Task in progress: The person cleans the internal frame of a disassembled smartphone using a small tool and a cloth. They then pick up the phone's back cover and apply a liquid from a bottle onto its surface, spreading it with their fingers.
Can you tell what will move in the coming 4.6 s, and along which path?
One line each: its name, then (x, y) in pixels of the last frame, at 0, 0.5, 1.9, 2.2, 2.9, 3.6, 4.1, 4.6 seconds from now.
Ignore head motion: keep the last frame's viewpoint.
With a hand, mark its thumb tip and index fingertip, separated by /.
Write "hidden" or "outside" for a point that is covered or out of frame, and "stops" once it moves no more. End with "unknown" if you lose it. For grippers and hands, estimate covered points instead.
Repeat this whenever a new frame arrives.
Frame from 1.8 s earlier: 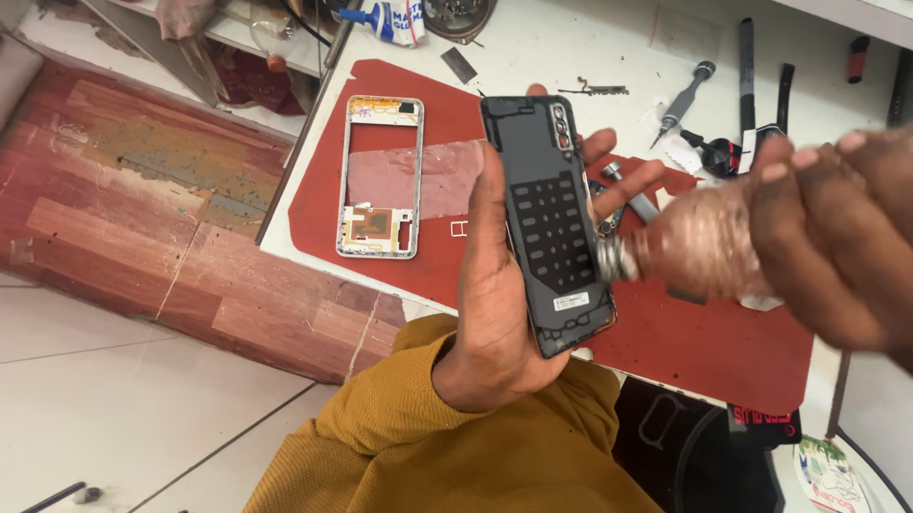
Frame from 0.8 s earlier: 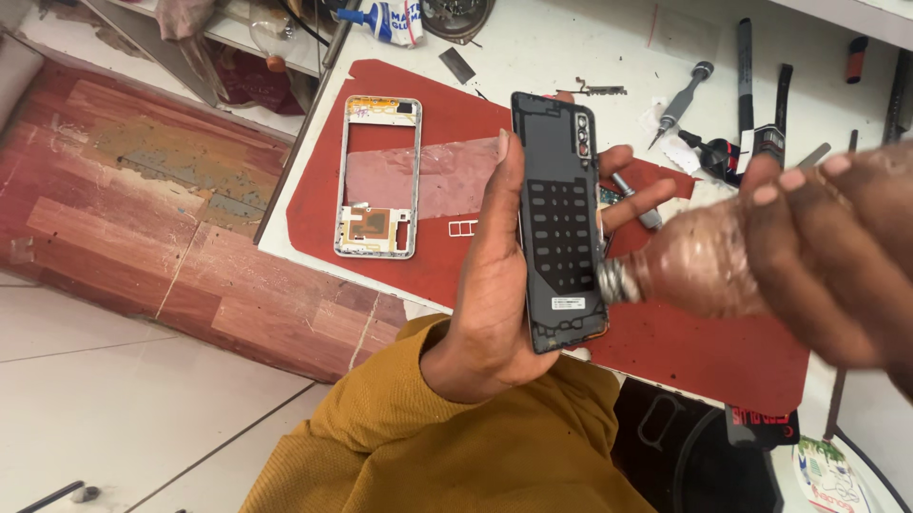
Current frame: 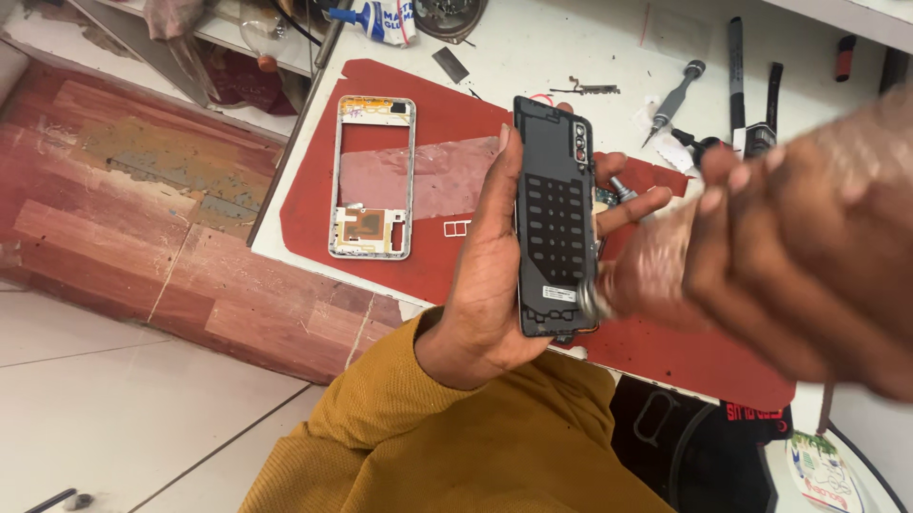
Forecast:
black phone back cover: (555, 217) (556, 217) (587, 243) (590, 251) (592, 263) (595, 269) stops
clear plastic bottle: (756, 228) (757, 292) (784, 190) (791, 180) (805, 175) (843, 138) (842, 136) (826, 156)
left hand: (490, 144)/(593, 155) (491, 139)/(597, 133) (547, 166)/(641, 159) (549, 173)/(640, 167) (551, 171)/(659, 199) (555, 184)/(668, 177) (555, 186)/(689, 197) (558, 199)/(669, 203)
right hand: (749, 175)/(737, 193) (770, 245)/(768, 262) (825, 123)/(833, 113) (815, 106)/(835, 115) (826, 135)/(836, 131) (855, 97)/(859, 96) (858, 91)/(862, 90) (868, 88)/(865, 91)

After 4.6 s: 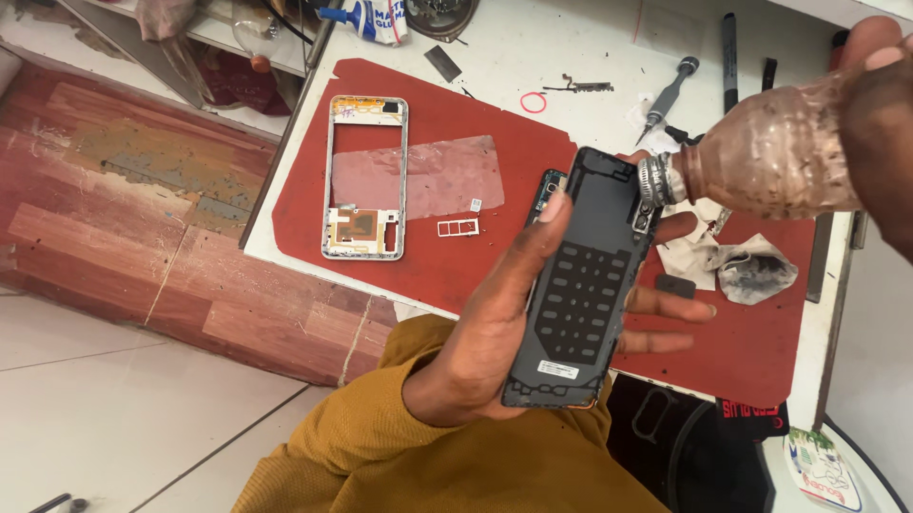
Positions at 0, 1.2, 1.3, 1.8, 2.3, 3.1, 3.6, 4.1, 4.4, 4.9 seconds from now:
black phone back cover: (583, 279) (571, 281) (576, 283) (587, 292) (581, 290) (554, 288) (559, 291) (572, 304) (572, 301) (574, 291)
clear plastic bottle: (813, 150) (790, 139) (790, 139) (778, 150) (773, 148) (836, 134) (809, 198) (701, 148) (689, 155) (690, 153)
left hand: (540, 203)/(656, 202) (535, 200)/(654, 239) (541, 202)/(660, 238) (549, 210)/(664, 244) (540, 211)/(654, 252) (503, 207)/(623, 222) (517, 202)/(638, 223) (516, 206)/(635, 278) (510, 206)/(634, 286) (500, 205)/(641, 266)
right hand: (852, 78)/(849, 82) (803, 98)/(810, 56) (802, 90)/(808, 59) (790, 102)/(815, 111) (804, 94)/(802, 80) (795, 108)/(798, 95) (778, 128)/(787, 117) (715, 72)/(730, 82) (696, 85)/(720, 97) (671, 114)/(678, 86)

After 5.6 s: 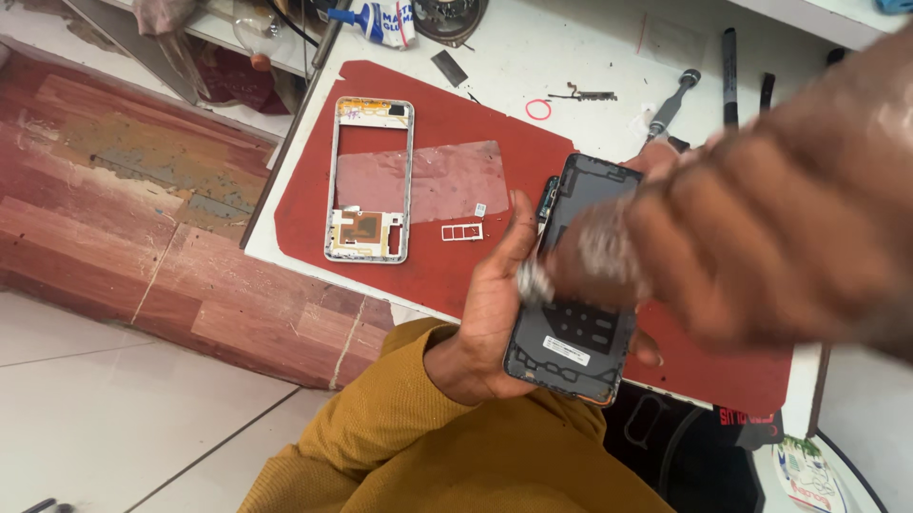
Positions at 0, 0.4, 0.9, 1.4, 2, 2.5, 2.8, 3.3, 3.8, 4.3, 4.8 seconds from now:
black phone back cover: (582, 279) (595, 289) (577, 275) (568, 258) (550, 238) (524, 202) (516, 188) (490, 173) (489, 174) (513, 180) (465, 171)
clear plastic bottle: (699, 221) (732, 132) (773, 209) (756, 231) (755, 235) (773, 211) (741, 222) (721, 216) (714, 214) (699, 209) (784, 231)
left hand: (518, 190)/(642, 226) (541, 191)/(670, 240) (534, 198)/(633, 215) (522, 187)/(609, 151) (492, 166)/(586, 130) (451, 137)/(528, 74) (436, 132)/(509, 77) (406, 138)/(468, 71) (399, 156)/(455, 81) (427, 146)/(471, 71) (383, 124)/(438, 59)
right hand: (682, 127)/(703, 131) (775, 93)/(755, 67) (782, 139)/(794, 132) (755, 171)/(780, 177) (726, 191)/(735, 198) (741, 176)/(757, 162) (713, 173)/(714, 179) (688, 189)/(686, 195) (695, 188)/(692, 188) (683, 186)/(675, 186) (668, 246)/(754, 163)

